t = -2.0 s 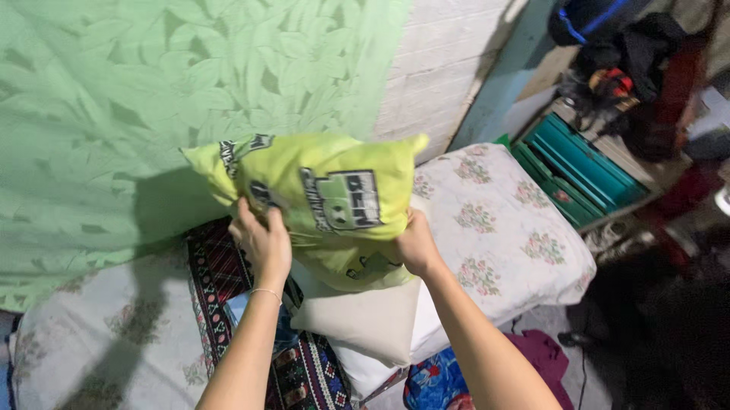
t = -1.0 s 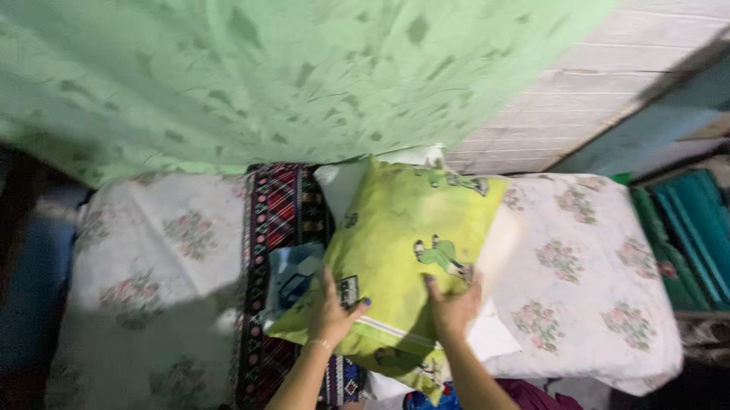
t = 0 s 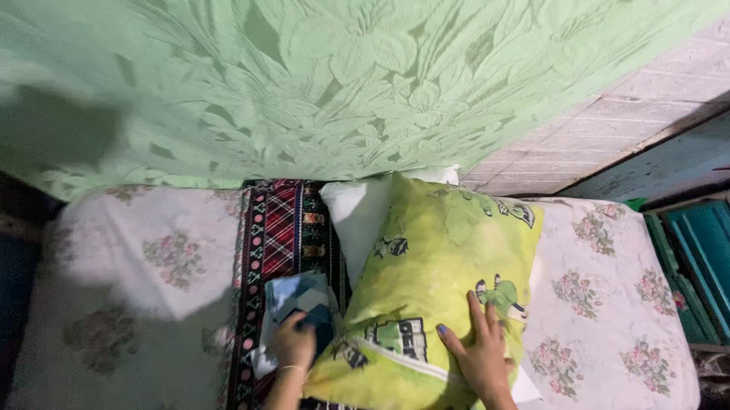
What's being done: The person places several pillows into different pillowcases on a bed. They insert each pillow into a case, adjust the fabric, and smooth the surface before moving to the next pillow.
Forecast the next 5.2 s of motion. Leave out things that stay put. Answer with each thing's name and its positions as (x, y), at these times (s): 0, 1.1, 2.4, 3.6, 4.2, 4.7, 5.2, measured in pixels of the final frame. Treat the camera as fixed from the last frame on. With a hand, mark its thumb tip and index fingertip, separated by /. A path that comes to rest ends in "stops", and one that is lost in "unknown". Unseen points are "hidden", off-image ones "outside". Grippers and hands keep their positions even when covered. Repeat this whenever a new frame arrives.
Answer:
lime green cartoon pillow: (439, 285) (447, 300) hidden hidden hidden hidden hidden
blue geometric pillowcase: (299, 307) (336, 278) (373, 272) (315, 323) (315, 314) (332, 233) (275, 136)
left hand: (309, 323)/(305, 314) (322, 281)/(309, 235) (241, 196)/(247, 195) (327, 251)/(327, 235) (327, 245)/(339, 242) (369, 27)/(344, 64) unknown
right hand: (441, 332)/(474, 294) (489, 320)/(516, 310) (566, 214)/(568, 217) (364, 264)/(362, 256) (355, 264)/(356, 253) (394, 166)/(388, 148) (341, 326)/(338, 307)

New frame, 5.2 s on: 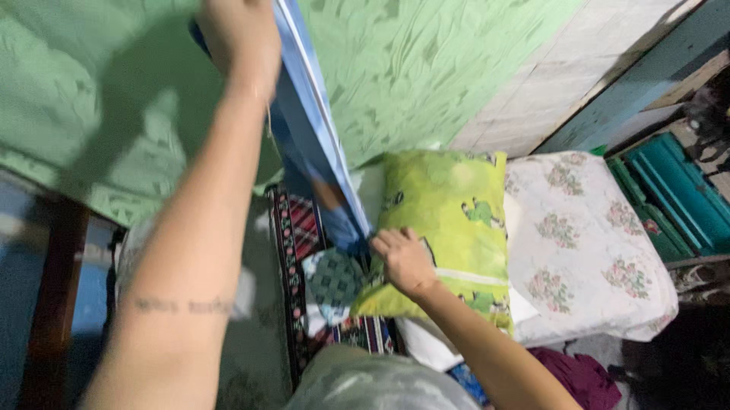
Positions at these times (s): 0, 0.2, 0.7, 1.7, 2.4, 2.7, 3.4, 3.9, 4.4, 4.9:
lime green cartoon pillow: (445, 233) (445, 233) (445, 233) (440, 225) (457, 217) (427, 213) (353, 245) (451, 206) (443, 203) (454, 223)
blue geometric pillowcase: (310, 137) (330, 185) (335, 197) (261, 229) (262, 249) (247, 254) (237, 253) (263, 282) stops
blue and white checkered pillowcase: (334, 282) (334, 282) (334, 282) (334, 282) (334, 282) (334, 282) (344, 274) (346, 272) (356, 253) (386, 230)
right hand: (379, 256)/(374, 243) (359, 217)/(377, 187) (406, 191)/(408, 183) (391, 260)/(395, 249) (481, 234)/(490, 226) (463, 216)/(469, 202) (408, 241)/(411, 226) (477, 267)/(508, 240) (442, 267)/(467, 230) (394, 244)/(387, 240)

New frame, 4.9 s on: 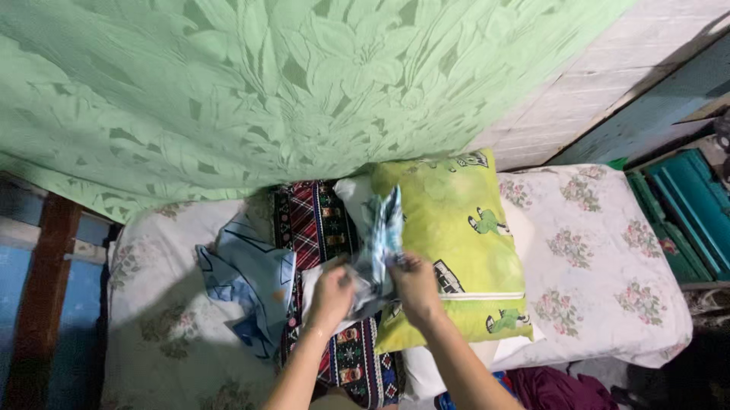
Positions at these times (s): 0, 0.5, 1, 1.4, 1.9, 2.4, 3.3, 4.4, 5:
blue and white checkered pillowcase: (379, 253) (371, 234) (324, 235) (365, 209) (522, 143) (435, 249) (446, 245) (439, 253) (442, 248)
left hand: (349, 270)/(356, 269) (304, 244)/(309, 237) (266, 152)/(257, 154) (242, 176)/(249, 169) (285, 100)/(292, 65) (407, 283)/(403, 277) (418, 317)/(423, 276) (469, 280)/(473, 264) (491, 281)/(484, 275)
right hand: (390, 259)/(384, 253) (430, 253)/(446, 239) (444, 199)/(444, 202) (564, 105)/(569, 103) outside (449, 356)/(449, 328) (516, 289)/(503, 279) (520, 283)/(502, 270) (497, 291)/(500, 279)

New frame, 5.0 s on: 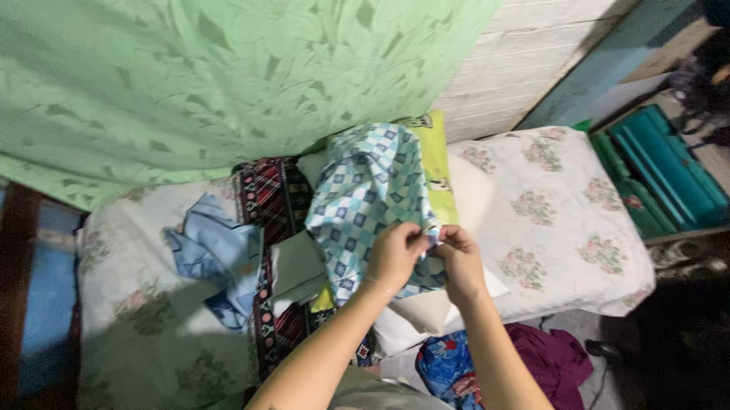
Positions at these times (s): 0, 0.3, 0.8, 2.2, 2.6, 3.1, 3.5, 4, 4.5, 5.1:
lime green cartoon pillow: (436, 182) (436, 182) (436, 182) (436, 182) (380, 224) (350, 214) (388, 199) (390, 201) (375, 226) (346, 280)
blue and white checkered pillowcase: (371, 205) (368, 205) (386, 213) (239, 179) (218, 168) (245, 159) (279, 193) (268, 212) (246, 188) (269, 190)
left hand: (425, 235)/(419, 231) (427, 238)/(423, 237) (365, 241)/(364, 239) (151, 178)/(171, 125) (150, 144)/(166, 105) (211, 139)/(228, 115) (262, 134)/(267, 107) (260, 156)/(273, 130) (283, 151)/(312, 88) (327, 202)/(345, 141)
right hand: (437, 248)/(438, 235) (434, 224)/(430, 234) (474, 184)/(478, 198) (363, 171)/(363, 162) (427, 181)/(461, 182) (390, 185)/(393, 191) (446, 226)/(440, 220) (460, 236)/(451, 224) (422, 247)/(417, 235) (376, 248)/(405, 200)

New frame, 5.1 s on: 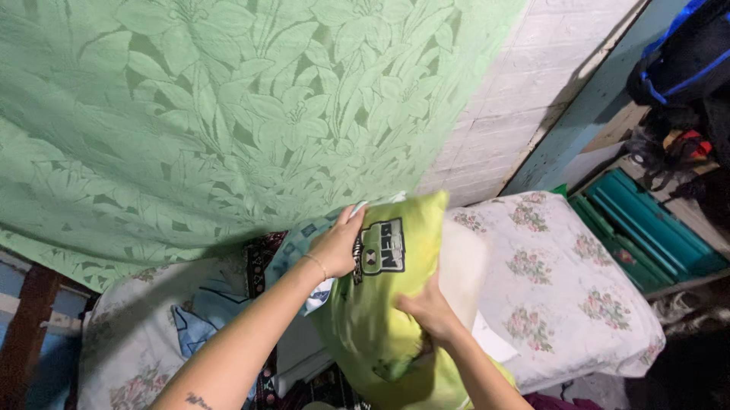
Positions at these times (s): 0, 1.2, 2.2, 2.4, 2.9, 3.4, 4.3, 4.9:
lime green cartoon pillow: (388, 302) (387, 352) (374, 342) (378, 344) (381, 337) (388, 330) (369, 362) (373, 346)
blue and white checkered pillowcase: (302, 251) (340, 229) (322, 221) (337, 218) (373, 207) (379, 212) (354, 260) (342, 238)
left hand: (351, 257)/(363, 206) (391, 261)/(419, 234) (378, 187)/(378, 185) (406, 225)/(407, 226) (364, 218)/(363, 203) (361, 233)/(362, 217) (347, 162)/(312, 134) (325, 183)/(315, 180)
right hand: (397, 294)/(417, 251) (368, 239)/(381, 225) (356, 240)/(364, 228) (359, 237)/(362, 227) (367, 218)/(374, 208) (373, 216)/(375, 205) (333, 265)/(335, 250) (390, 236)/(371, 235)

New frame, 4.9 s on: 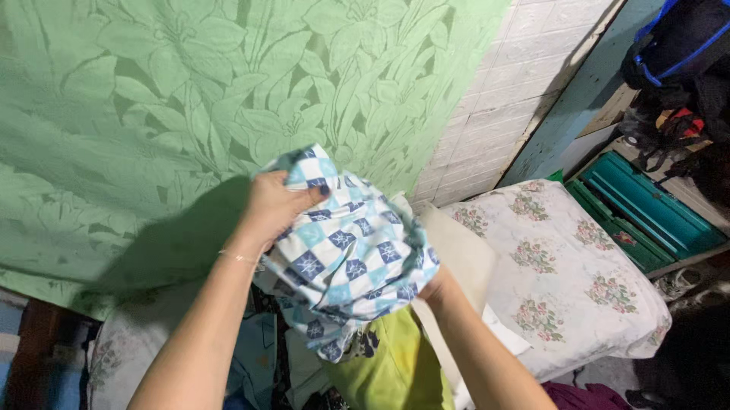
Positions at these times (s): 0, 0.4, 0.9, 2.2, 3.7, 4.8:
lime green cartoon pillow: (388, 353) (337, 369) (308, 365) (393, 283) (415, 286) (450, 319)
blue and white checkered pillowcase: (348, 245) (333, 226) (317, 242) (435, 215) (457, 224) (450, 238)
left hand: (329, 192)/(318, 188) (338, 224)/(306, 207) (279, 161)/(271, 152) (459, 276)/(458, 247) (415, 221)/(411, 220) (422, 287)/(423, 279)
right hand: (396, 239)/(377, 238) (410, 153)/(374, 166) (375, 239)/(367, 236) (476, 266)/(478, 257) (428, 247)/(438, 233) (447, 230)/(449, 224)

